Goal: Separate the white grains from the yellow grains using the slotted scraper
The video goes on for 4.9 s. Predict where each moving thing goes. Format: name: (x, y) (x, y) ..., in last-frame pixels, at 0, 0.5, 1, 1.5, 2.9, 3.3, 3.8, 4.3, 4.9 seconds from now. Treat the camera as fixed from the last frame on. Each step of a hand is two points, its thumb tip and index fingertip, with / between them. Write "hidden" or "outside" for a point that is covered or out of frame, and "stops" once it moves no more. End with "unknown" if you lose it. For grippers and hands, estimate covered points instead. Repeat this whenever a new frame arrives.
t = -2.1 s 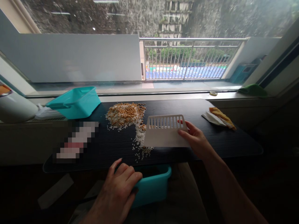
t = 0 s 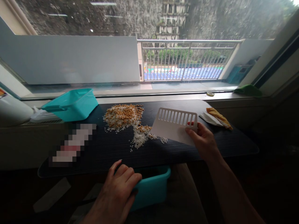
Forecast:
white slotted scraper: (175, 126) (173, 129) (178, 134) (181, 144) (168, 122) (172, 126) (179, 131) (178, 135) (171, 137)
left hand: (132, 187)/(144, 184) (131, 187)/(143, 184) (132, 186)/(145, 184) (132, 187)/(145, 185) (127, 190)/(141, 187) (127, 191)/(142, 188) (129, 191)/(144, 187) stops
right hand: (185, 128)/(187, 125) (184, 130)/(185, 127) (190, 135)/(191, 131) (194, 145)/(194, 142) (176, 124)/(177, 122) (182, 127)/(183, 125) (189, 132)/(190, 129) (189, 136)/(190, 132) (184, 137)/(185, 134)

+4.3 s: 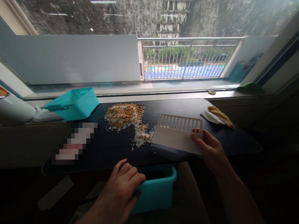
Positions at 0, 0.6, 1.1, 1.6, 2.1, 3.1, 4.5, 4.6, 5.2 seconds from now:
white slotted scraper: (179, 133) (173, 135) (179, 137) (180, 129) (174, 130) (173, 132) (173, 131) (172, 129) (169, 132)
right hand: (191, 134)/(191, 131) (186, 135)/(186, 132) (190, 137)/(190, 134) (192, 132)/(193, 129) (185, 130)/(185, 127) (186, 133)/(186, 130) (184, 130)/(184, 128) (184, 129)/(183, 126) (181, 131)/(181, 128)

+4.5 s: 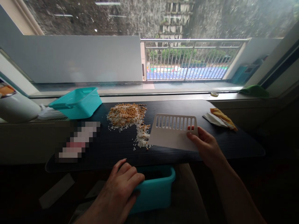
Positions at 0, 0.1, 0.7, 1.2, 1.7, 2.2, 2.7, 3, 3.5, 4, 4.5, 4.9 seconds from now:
white slotted scraper: (175, 132) (174, 130) (171, 133) (171, 134) (172, 131) (169, 129) (167, 131) (160, 137) (156, 144) (176, 134) (166, 127) (169, 128)
teal plastic bin: (150, 189) (150, 188) (150, 188) (149, 188) (147, 188) (147, 188) (147, 187) (144, 189) stops
small pile of mostly white grains: (143, 138) (143, 138) (142, 137) (142, 137) (143, 139) (143, 139) (141, 140) (142, 132) (145, 129) (143, 131) (141, 131) (142, 134)
left hand: (130, 187)/(145, 184) (130, 188)/(145, 185) (129, 189)/(145, 186) (129, 188)/(144, 186) (127, 189)/(143, 185) (129, 187)/(143, 184) (129, 187)/(142, 185) (126, 187)/(139, 185) (123, 189)/(138, 185) (124, 189)/(139, 185) (124, 187)/(139, 183) (126, 186)/(139, 183)
right hand: (186, 131)/(186, 129) (186, 130)/(185, 128) (183, 132)/(183, 130) (183, 134)/(183, 132) (184, 132)/(184, 130) (179, 130)/(180, 128) (180, 132)/(179, 129) (172, 137)/(172, 134) (168, 148)/(168, 144) (183, 138)/(185, 135) (176, 131)/(176, 127) (178, 132)/(178, 127)

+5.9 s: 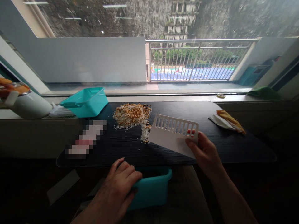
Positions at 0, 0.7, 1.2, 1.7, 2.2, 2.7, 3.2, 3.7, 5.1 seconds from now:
white slotted scraper: (174, 135) (166, 141) (168, 136) (148, 146) (178, 122) (169, 125) (175, 130) (176, 133) (174, 137)
teal plastic bin: (147, 187) (146, 187) (139, 188) (134, 188) (148, 188) stops
left hand: (131, 184)/(143, 182) (129, 186)/(142, 184) (120, 186)/(134, 183) (116, 188)/(129, 184) (127, 188)/(143, 184) (128, 187)/(142, 183) stops
right hand: (185, 138)/(185, 132) (180, 142)/(179, 137) (181, 137)/(181, 132) (162, 148)/(160, 144) (188, 124)/(189, 122) (179, 127)/(179, 124) (186, 131)/(186, 128) (188, 134)/(188, 131) (186, 138)/(186, 134)

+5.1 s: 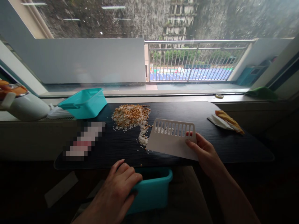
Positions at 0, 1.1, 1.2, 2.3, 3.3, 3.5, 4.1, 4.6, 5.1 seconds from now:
white slotted scraper: (173, 138) (172, 129) (170, 130) (167, 128) (159, 133) (158, 132) (127, 144) (161, 141) (183, 130)
teal plastic bin: (148, 189) (148, 189) (147, 189) (145, 189) (138, 189) (134, 190) (117, 193) (147, 190) (151, 189)
small pile of mostly white grains: (144, 139) (145, 140) (144, 140) (144, 141) (146, 128) (148, 129) (153, 133) (153, 133) (150, 131)
left hand: (129, 188)/(144, 185) (127, 187)/(142, 184) (127, 187)/(142, 184) (125, 188)/(140, 184) (120, 189)/(134, 185) (115, 190)/(129, 185) (93, 199)/(109, 192) (127, 189)/(141, 185) (131, 186)/(145, 183)
right hand: (185, 139)/(185, 134) (182, 129)/(183, 126) (180, 130)/(180, 127) (178, 129)/(177, 125) (172, 133)/(170, 129) (170, 133)/(169, 129) (142, 145)/(140, 143) (174, 145)/(172, 141) (192, 134)/(192, 132)

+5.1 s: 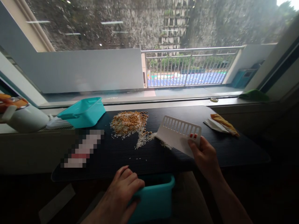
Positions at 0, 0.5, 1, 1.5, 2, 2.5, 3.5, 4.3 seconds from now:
white slotted scraper: (179, 135) (168, 128) (166, 136) (173, 139) (170, 136) (169, 138) (169, 152) (168, 128)
small pile of mostly white grains: (147, 138) (147, 139) (142, 141) (142, 142) (142, 142) (141, 142) (142, 141) (144, 143)
right hand: (188, 139)/(188, 136) (177, 131)/(176, 129) (177, 138)/(176, 136) (184, 141)/(183, 138) (181, 139)/(180, 136) (181, 139)/(180, 136) (182, 149)/(180, 146) (177, 130)/(177, 127)

